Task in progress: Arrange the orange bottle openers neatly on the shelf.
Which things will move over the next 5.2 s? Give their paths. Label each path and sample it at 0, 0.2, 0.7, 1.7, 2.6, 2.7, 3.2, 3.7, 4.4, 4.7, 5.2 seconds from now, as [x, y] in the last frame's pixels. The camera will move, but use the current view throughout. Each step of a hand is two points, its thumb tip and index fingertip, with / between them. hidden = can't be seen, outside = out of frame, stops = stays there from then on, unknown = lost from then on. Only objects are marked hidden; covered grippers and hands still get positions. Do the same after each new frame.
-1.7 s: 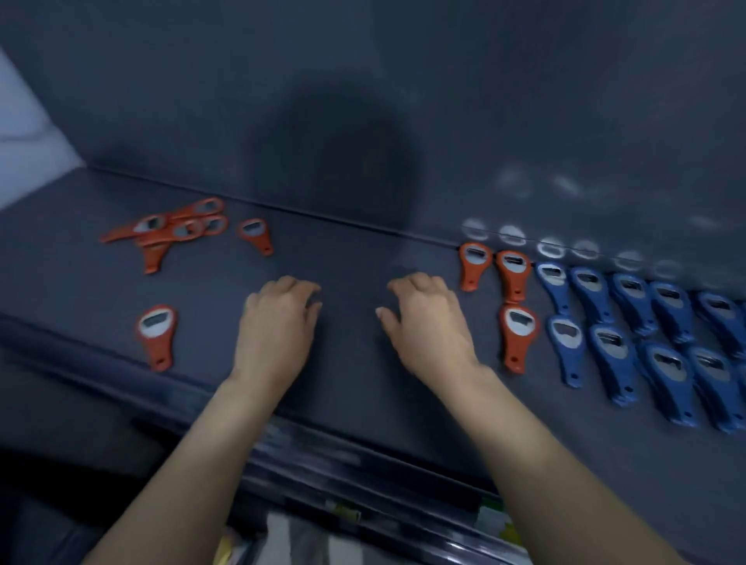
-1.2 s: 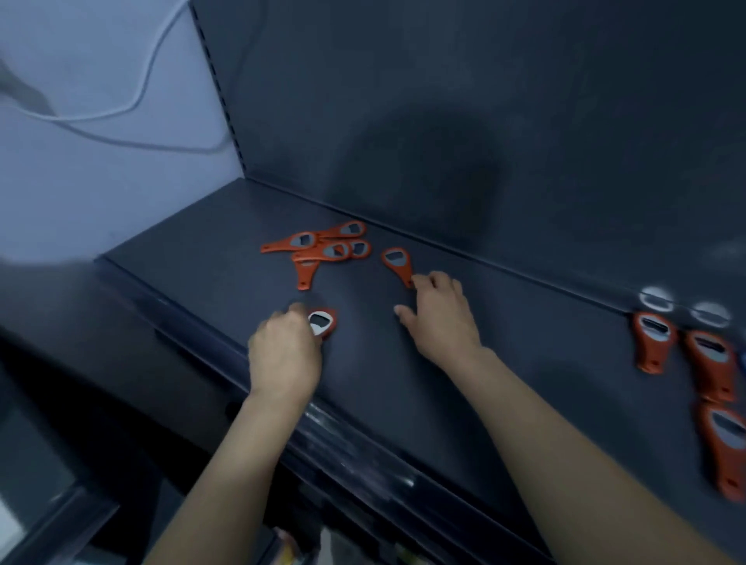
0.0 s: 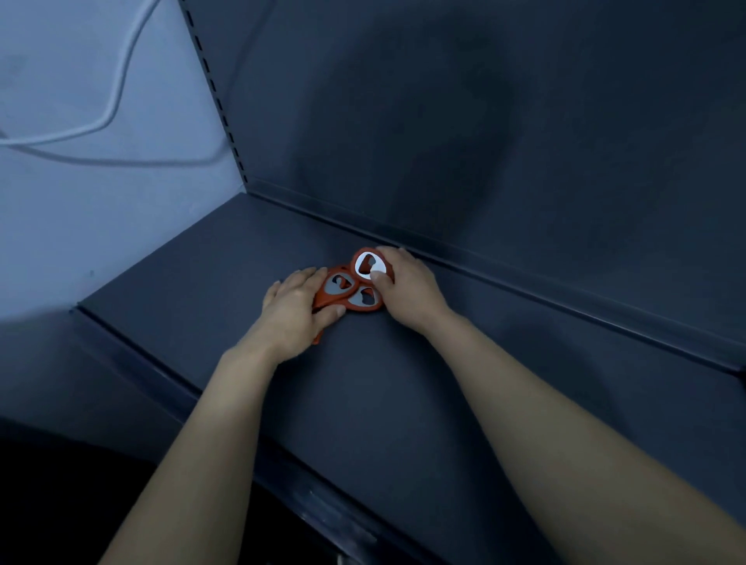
orange bottle opener: [335, 287] [357, 297] [531, 390] [588, 410] [542, 377] [523, 366] [517, 365] [509, 369] stops
orange bottle opener: [373, 267] [398, 283] [587, 388] [673, 450] [658, 453] [647, 450] [643, 452] [675, 465] [737, 509] outside outside
orange bottle opener: hidden hidden hidden [563, 485] [563, 485] [563, 485] [563, 485] [589, 472] [640, 468] [654, 440] [650, 423]
orange bottle opener: hidden hidden hidden hidden [633, 447] [633, 447] [633, 447] [633, 447] [633, 447] [633, 447] [696, 454]
left hand: [341, 302]/[324, 261] [358, 312]/[348, 269] [529, 411]/[542, 354] [590, 419]/[559, 405] [516, 388]/[517, 385] [498, 380]/[498, 375] [501, 376]/[488, 361] [570, 477]/[553, 453] [606, 479]/[591, 458] [619, 441]/[619, 427] [635, 432]/[613, 412]
right hand: [376, 270]/[374, 254] [401, 287]/[398, 273] [592, 397]/[579, 371] [717, 465]/[711, 427] [700, 469]/[700, 434] [683, 466]/[688, 434] [642, 473]/[683, 453] [726, 534]/[737, 538] outside outside outside

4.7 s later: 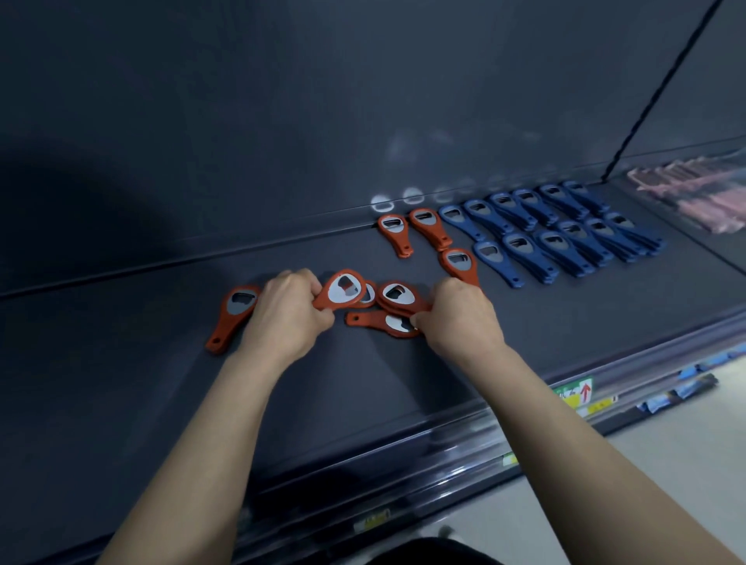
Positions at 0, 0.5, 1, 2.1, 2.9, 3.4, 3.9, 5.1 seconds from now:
orange bottle opener: [233, 315] [233, 315] [233, 315] [233, 315] [303, 276] [319, 251] [339, 241] [368, 239]
orange bottle opener: [402, 297] [410, 294] [429, 279] [426, 268] [426, 268] [426, 268] [426, 268] [410, 269]
orange bottle opener: [340, 291] [339, 284] [344, 268] [362, 244] [363, 244] [363, 244] [363, 244] hidden
orange bottle opener: [387, 324] [387, 324] [387, 324] [383, 324] [396, 311] [388, 298] [390, 295] [394, 299]
orange bottle opener: [365, 294] [357, 282] [349, 271] [364, 247] [364, 249] [364, 249] [364, 249] hidden
left hand: [324, 307]/[319, 299] [332, 295]/[317, 293] [350, 297]/[341, 281] [354, 265]/[355, 249] [289, 293]/[290, 290] [313, 263]/[310, 267] [340, 253]/[326, 251] [370, 292]/[359, 294]
right hand: [423, 314]/[436, 311] [424, 318]/[442, 315] [442, 298]/[452, 302] [389, 307]/[400, 294] [385, 313]/[391, 304] [397, 305]/[396, 293] [396, 303]/[396, 293] [415, 284]/[431, 277]

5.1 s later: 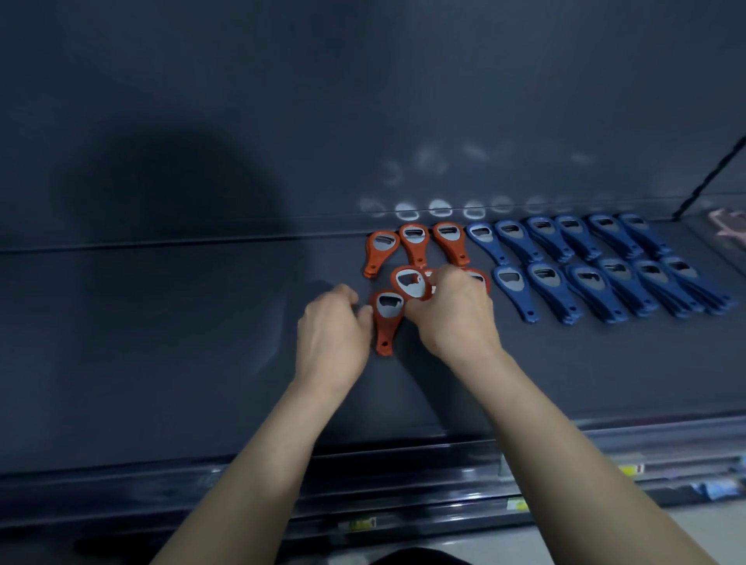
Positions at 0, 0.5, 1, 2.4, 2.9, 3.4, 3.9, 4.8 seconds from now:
orange bottle opener: [411, 283] [321, 291] [337, 305] [331, 294] [332, 257] [337, 255] [339, 251] [343, 247]
orange bottle opener: [388, 318] [388, 318] [388, 318] [388, 318] [388, 318] [388, 318] [389, 299] [387, 280]
orange bottle opener: [451, 241] [451, 241] [445, 232] [399, 229] [345, 287] [334, 304] [353, 305] [355, 290]
left hand: [365, 299]/[356, 299] [309, 285]/[307, 282] [343, 263]/[340, 257] [338, 290]/[323, 277] [321, 266]/[328, 252] [334, 274]/[333, 253] [358, 310]/[348, 276] [325, 267]/[344, 248]
right hand: [413, 299]/[430, 295] [333, 292]/[338, 284] [452, 245]/[460, 247] [412, 236]/[425, 245] [348, 290]/[363, 293] [319, 310]/[364, 311] [405, 317]/[408, 306] [335, 308]/[358, 292]

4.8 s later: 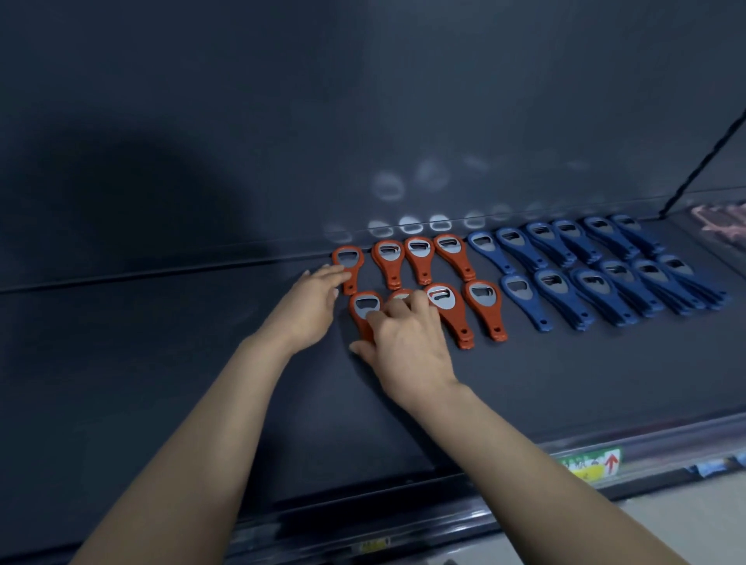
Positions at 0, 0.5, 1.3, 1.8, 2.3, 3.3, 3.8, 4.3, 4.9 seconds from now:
orange bottle opener: [401, 299] [404, 303] [410, 318] [414, 315] [417, 311] [444, 316] stops
orange bottle opener: [486, 306] [486, 306] [483, 298] [484, 298] [487, 299] [500, 309] [500, 309] [500, 309] [502, 303]
left hand: [331, 288]/[348, 267] [316, 304]/[358, 271] [390, 333]/[387, 303] [428, 349]/[436, 326] [434, 344]/[438, 324] [408, 273]/[418, 258] [414, 275]/[428, 258] [453, 304]/[450, 294] [474, 344]/[458, 311]
right hand: [349, 333]/[370, 314] [341, 339]/[359, 316] [454, 325]/[469, 319] [465, 328]/[467, 318] [452, 324]/[465, 317] [493, 270]/[500, 276] [467, 268]/[473, 256] [479, 275]/[484, 274] [478, 331]/[496, 308]

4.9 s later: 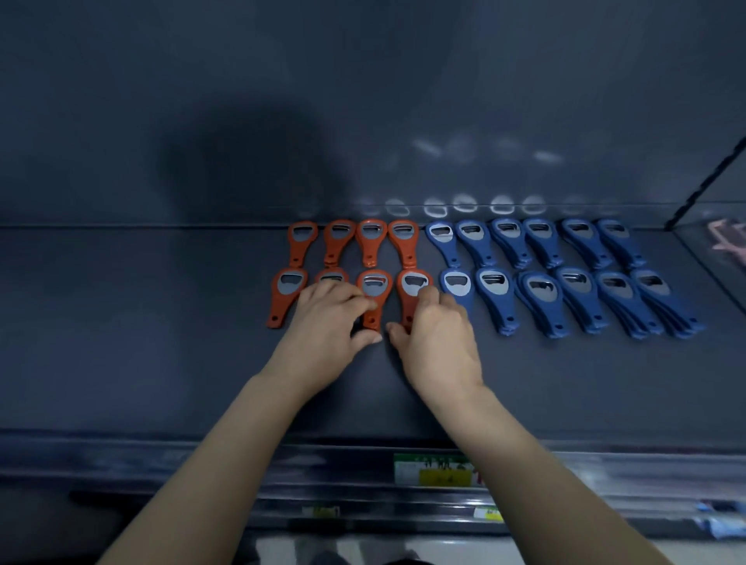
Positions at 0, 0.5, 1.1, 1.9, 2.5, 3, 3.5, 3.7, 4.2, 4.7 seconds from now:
orange bottle opener: [331, 280] [331, 280] [331, 280] [318, 291] [322, 290] [327, 295] stops
left hand: [382, 329]/[378, 295] [375, 334]/[372, 314] [315, 321]/[310, 307] [279, 326]/[290, 319] [282, 326]/[291, 314] [315, 334]/[318, 317] [314, 335]/[318, 321] [318, 326]/[322, 316] [369, 322]/[370, 315] [432, 317]/[400, 307]
right hand: [391, 317]/[418, 298] [411, 316]/[417, 305] [365, 317]/[383, 298] [333, 326]/[324, 318] [317, 323]/[321, 312] [370, 326]/[386, 317] [372, 317]/[379, 312] [360, 316]/[381, 308] [470, 323]/[469, 313] [496, 313]/[489, 303]

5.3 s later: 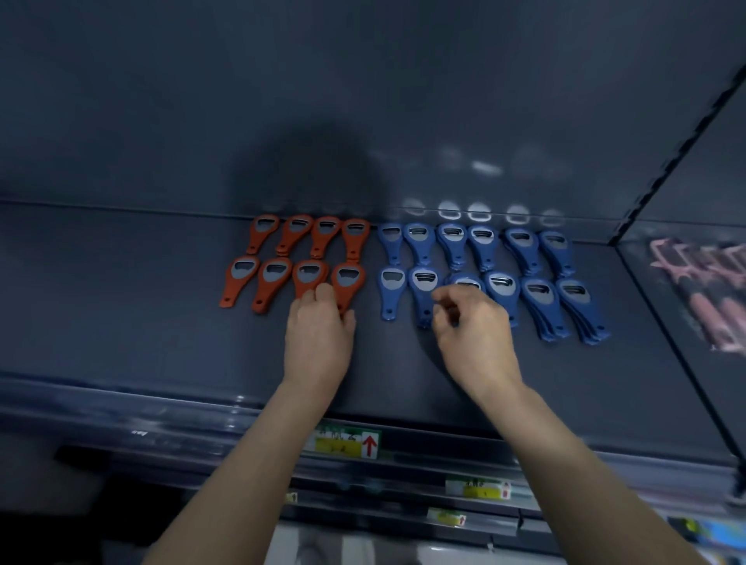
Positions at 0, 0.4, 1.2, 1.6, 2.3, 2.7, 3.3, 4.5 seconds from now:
left hand: [347, 307]/[331, 306] [402, 309]/[381, 303] [461, 317]/[453, 303] [479, 336]/[477, 311] [475, 321]/[471, 309] [474, 320]/[470, 306] [474, 323]/[468, 302] [472, 324]/[473, 312]
right hand: [442, 302]/[434, 291] [439, 318]/[447, 311] [567, 318]/[563, 309] [578, 339]/[615, 318] [576, 315]/[576, 293] [531, 309]/[524, 296] [498, 320]/[518, 307] [490, 320]/[500, 296]

